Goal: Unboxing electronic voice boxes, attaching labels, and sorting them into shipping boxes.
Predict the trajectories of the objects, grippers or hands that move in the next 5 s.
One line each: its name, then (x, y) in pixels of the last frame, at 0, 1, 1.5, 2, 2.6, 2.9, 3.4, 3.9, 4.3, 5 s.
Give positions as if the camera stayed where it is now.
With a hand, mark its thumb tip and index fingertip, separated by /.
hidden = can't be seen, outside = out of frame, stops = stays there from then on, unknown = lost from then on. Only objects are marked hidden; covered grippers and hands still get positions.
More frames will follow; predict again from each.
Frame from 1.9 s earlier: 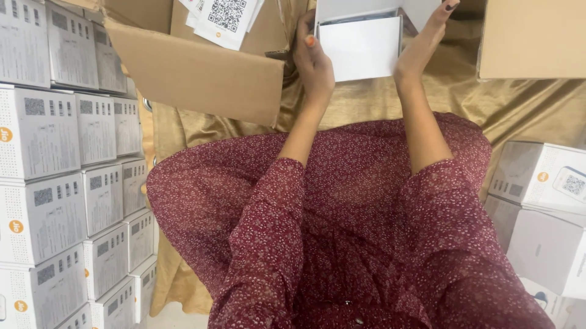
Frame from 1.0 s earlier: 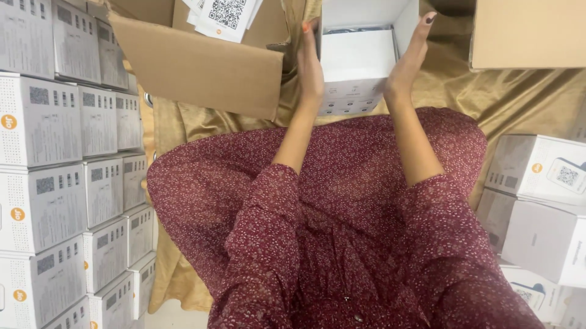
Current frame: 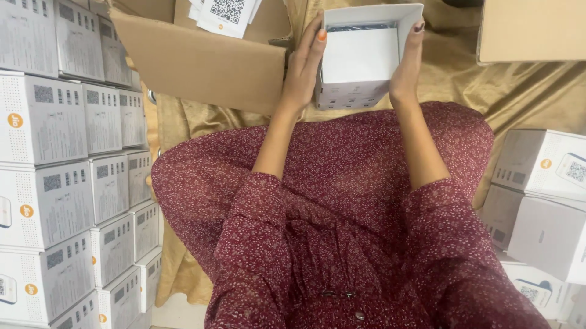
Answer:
white JioVoiceBox retail box: (360, 58) (359, 62) (356, 66) (365, 61) (361, 34) (362, 30) (366, 25) outside outside outside
left hand: (321, 39)/(320, 13) (344, 84)/(338, 54) (352, 97)/(353, 87) (347, 90)/(349, 29) (332, 52)/(310, 47) (333, 51)/(317, 43) (336, 56)/(318, 44) (410, 52)/(375, 22) outside outside
right hand: (424, 32)/(421, 17) (391, 58)/(395, 34) (387, 68)/(376, 45) (366, 91)/(370, 33) (373, 57)/(401, 42) (365, 54)/(382, 38) (367, 58)/(386, 41) (468, 57)/(510, 19) outside outside

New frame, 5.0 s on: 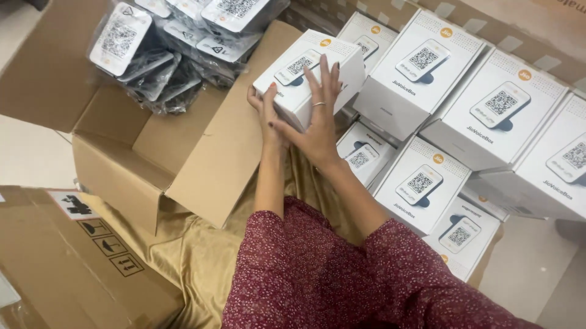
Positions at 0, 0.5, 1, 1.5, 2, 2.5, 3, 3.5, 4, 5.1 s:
white JioVoiceBox retail box: (307, 75) (344, 32) (370, 12) (352, 44) hidden hidden hidden hidden hidden hidden
left hand: (273, 92)/(256, 86) (315, 52)/(289, 38) (335, 81)/(332, 48) (245, 99)/(218, 76) outside outside outside outside outside outside
right hand: (272, 121)/(303, 68) (322, 90)/(314, 67) (344, 80)/(351, 46) (267, 110)/(270, 68) outside/(25, 315) outside outside outside outside (194, 284)/(194, 257)

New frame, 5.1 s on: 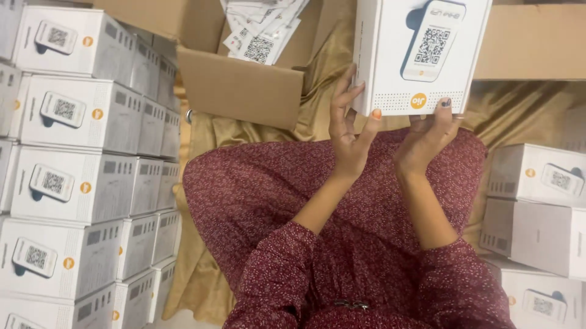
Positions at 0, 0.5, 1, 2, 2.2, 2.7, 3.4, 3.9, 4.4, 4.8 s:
white JioVoiceBox retail box: (421, 50) (431, 64) (405, 70) (401, 72) (403, 74) (399, 70) (408, 64) (397, 78) (408, 83) (403, 81)
left hand: (377, 112)/(361, 86) (381, 101)/(375, 78) (390, 99)/(371, 76) (420, 83)/(407, 48) (407, 82)/(410, 50) (365, 108)/(391, 80) (388, 74)/(390, 66) (387, 76)/(345, 54) (373, 102)/(369, 64) (411, 124)/(388, 57)
right hand: (446, 104)/(450, 87) (429, 106)/(442, 94) (416, 106)/(417, 95) (412, 96)/(419, 85) (416, 89)/(421, 76) (420, 80)/(408, 82) (422, 90)/(421, 78) (418, 95)/(414, 93) (425, 103)/(425, 76) (424, 93)/(404, 83)

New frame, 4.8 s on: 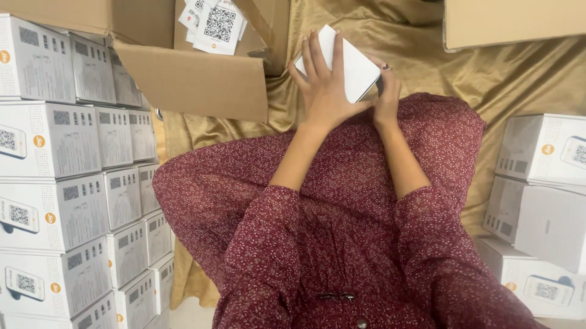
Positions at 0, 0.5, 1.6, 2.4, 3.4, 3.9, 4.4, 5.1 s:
white JioVoiceBox retail box: (341, 68) (335, 71) (323, 83) (340, 67) (365, 53) (367, 47) (365, 54) (357, 58)
left hand: (376, 104)/(335, 32) (358, 114)/(357, 60) (340, 129)/(342, 66) (346, 106)/(312, 59) (383, 77)/(348, 61) (398, 76)/(374, 33) (396, 82)/(378, 46) (308, 61)/(252, 47)
right hand: (384, 67)/(363, 56) (366, 75)/(356, 60) (345, 91)/(347, 61) (366, 67)/(366, 50) (374, 78)/(393, 40) (391, 61)/(395, 43) (396, 75)/(390, 64) (398, 58)/(397, 39)

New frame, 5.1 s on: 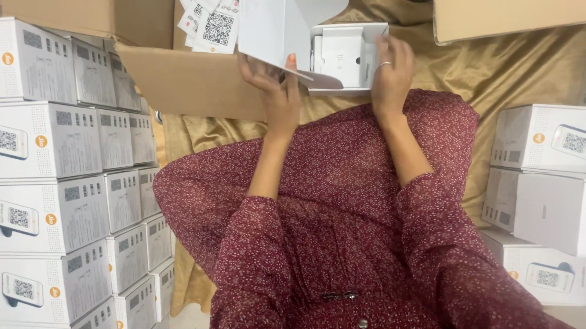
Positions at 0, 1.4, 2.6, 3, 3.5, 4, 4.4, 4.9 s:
white JioVoiceBox retail box: (343, 58) (340, 59) (356, 59) (371, 56) (386, 72) stops
left hand: (294, 62)/(239, 50) (326, 54)/(312, 37) (347, 92)/(289, 60) (339, 79)/(325, 63) (355, 98)/(314, 87) outside outside unknown
right hand: (385, 56)/(382, 37) (334, 75)/(347, 52) (346, 41)/(330, 37) (260, 88)/(258, 63) (382, 23)/(380, 1) outside outside outside

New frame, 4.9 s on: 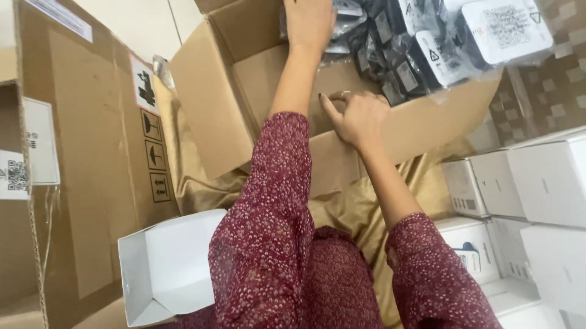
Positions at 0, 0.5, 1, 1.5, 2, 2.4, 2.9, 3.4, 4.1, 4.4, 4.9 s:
white JioVoiceBox retail box: (197, 260) (197, 260) (197, 260) (197, 260) (197, 260) (197, 260) (197, 260) (197, 260) (272, 298) (275, 291) outside
plastic-wrapped voice box device with QR code: hidden hidden (286, 156) (270, 286) (274, 283) (284, 277) (282, 277) (283, 274) (284, 271) (284, 272) outside
right hand: (325, 94)/(338, 83) (324, 93)/(340, 90) (329, 162)/(331, 140) (308, 282)/(318, 258) (302, 292)/(323, 272) (302, 279)/(312, 257) (288, 279)/(305, 252) (304, 270)/(301, 248) (306, 291)/(300, 248) (301, 293)/(301, 250) outside

